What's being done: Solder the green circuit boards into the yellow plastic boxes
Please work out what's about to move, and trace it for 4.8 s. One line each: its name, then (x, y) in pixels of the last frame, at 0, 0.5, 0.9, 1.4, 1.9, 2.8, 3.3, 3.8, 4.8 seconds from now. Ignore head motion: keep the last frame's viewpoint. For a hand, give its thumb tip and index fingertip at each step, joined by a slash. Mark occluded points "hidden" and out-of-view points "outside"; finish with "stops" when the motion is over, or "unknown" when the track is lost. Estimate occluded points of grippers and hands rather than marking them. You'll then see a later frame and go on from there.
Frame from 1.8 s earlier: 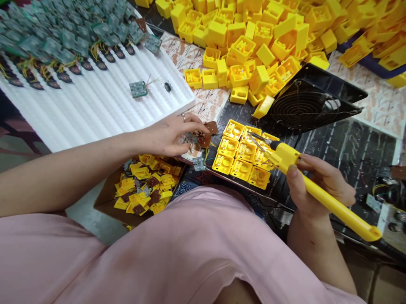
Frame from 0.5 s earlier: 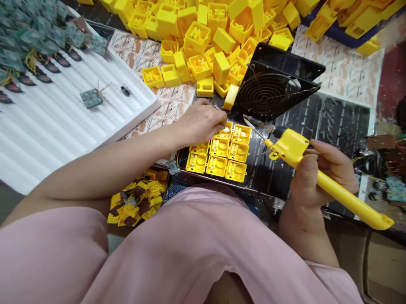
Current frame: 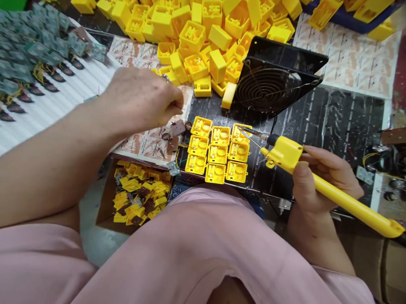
yellow soldering gun: (311, 177) (294, 173) (274, 171) (266, 170) (276, 170) (275, 175) (292, 176) (292, 182) (292, 195)
left hand: (177, 107)/(175, 112) (211, 127)/(208, 130) (212, 127)/(208, 130) (216, 127)/(212, 130) (212, 126)/(209, 130) (214, 135)/(207, 138) (212, 135)/(208, 139) (123, 83)/(117, 81) (209, 147)/(206, 149)
right hand: (287, 162)/(311, 147) (270, 162)/(289, 145) (254, 162)/(261, 150) (244, 162)/(256, 168) (254, 162)/(263, 162) (250, 172)/(259, 172) (268, 169)/(272, 164) unknown

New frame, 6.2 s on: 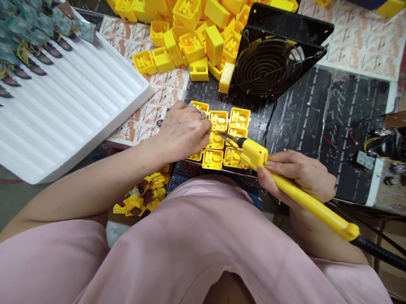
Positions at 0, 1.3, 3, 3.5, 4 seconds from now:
yellow soldering gun: (279, 179) (286, 186) hidden hidden (265, 163)
green circuit board with wires: (86, 31) (86, 31) (86, 31) (92, 45) (105, 75)
left hand: (205, 129)/(200, 136) (199, 141)/(199, 147) (204, 138)/(202, 141) (88, 20)/(83, 26) (94, 31)/(121, 81)
right hand: (255, 165)/(267, 173) (256, 174)/(266, 177) unknown

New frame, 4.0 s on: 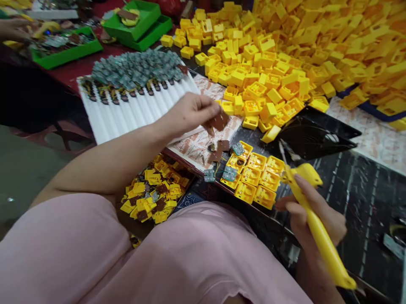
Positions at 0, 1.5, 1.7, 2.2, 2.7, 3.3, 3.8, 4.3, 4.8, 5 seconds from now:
yellow soldering gun: (310, 211) hidden hidden (312, 267) (318, 269) (324, 264) (312, 257) (323, 258) (334, 228) (307, 206)
left hand: (234, 106)/(221, 124) (236, 183)/(232, 184) (238, 186)/(233, 187) (238, 187)/(232, 190) (238, 188)/(231, 191) (241, 186)/(232, 189) (244, 179)/(236, 183) (244, 180)/(235, 184) (245, 183)/(237, 184) (251, 204)/(260, 178)

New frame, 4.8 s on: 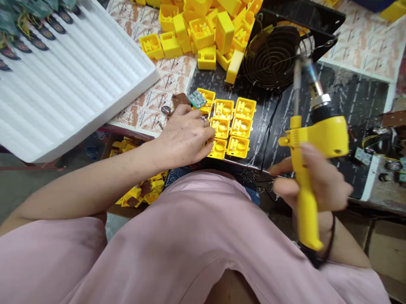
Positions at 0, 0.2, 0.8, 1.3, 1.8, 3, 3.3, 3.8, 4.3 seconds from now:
yellow soldering gun: (303, 156) (277, 142) (238, 124) (251, 132) (252, 124) (353, 191) (307, 185) (286, 189) (298, 189)
yellow plastic box: (238, 147) (238, 147) (220, 146) (225, 147) stops
yellow plastic box: (241, 127) (241, 127) (227, 127) (230, 130) hidden (238, 129) stops
yellow plastic box: (245, 108) (245, 108) (230, 109) stops
left hand: (211, 140)/(206, 144) (222, 160)/(228, 129) (198, 123)/(203, 94) outside (219, 105)/(224, 125) (215, 138)/(212, 139) (215, 134)/(212, 136) (216, 134)/(211, 137) (219, 134)/(212, 140)
right hand: (259, 179)/(282, 152) (243, 156)/(249, 146) (218, 149)/(223, 132) (232, 135)/(225, 115) (220, 137)/(212, 137) (291, 175)/(308, 145) (276, 178)/(297, 160) (264, 175)/(272, 182) (269, 176)/(280, 181)

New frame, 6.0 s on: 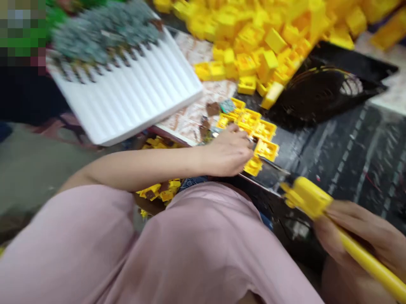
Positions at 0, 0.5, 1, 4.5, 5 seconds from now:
yellow soldering gun: hidden hidden hidden (358, 209) (330, 202)
left hand: (244, 161)/(238, 161) (118, 48)/(113, 45) (208, 115)/(210, 119) (257, 137)/(252, 141) (265, 137)/(252, 140)

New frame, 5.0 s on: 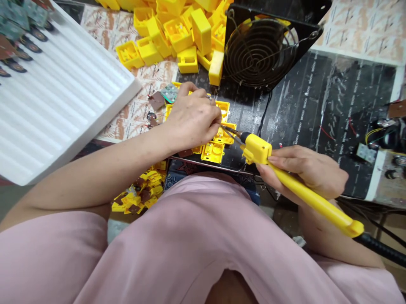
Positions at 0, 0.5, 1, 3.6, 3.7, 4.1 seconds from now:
yellow soldering gun: (284, 176) (292, 176) (299, 177) hidden hidden (249, 125)
green circuit board with wires: hidden hidden hidden (55, 75) (110, 102) (179, 122)
left hand: (220, 120)/(211, 126) (217, 120)/(209, 126) (217, 122)/(216, 127) (33, 51)/(53, 89) (101, 82)/(97, 111) (178, 103)/(196, 113)

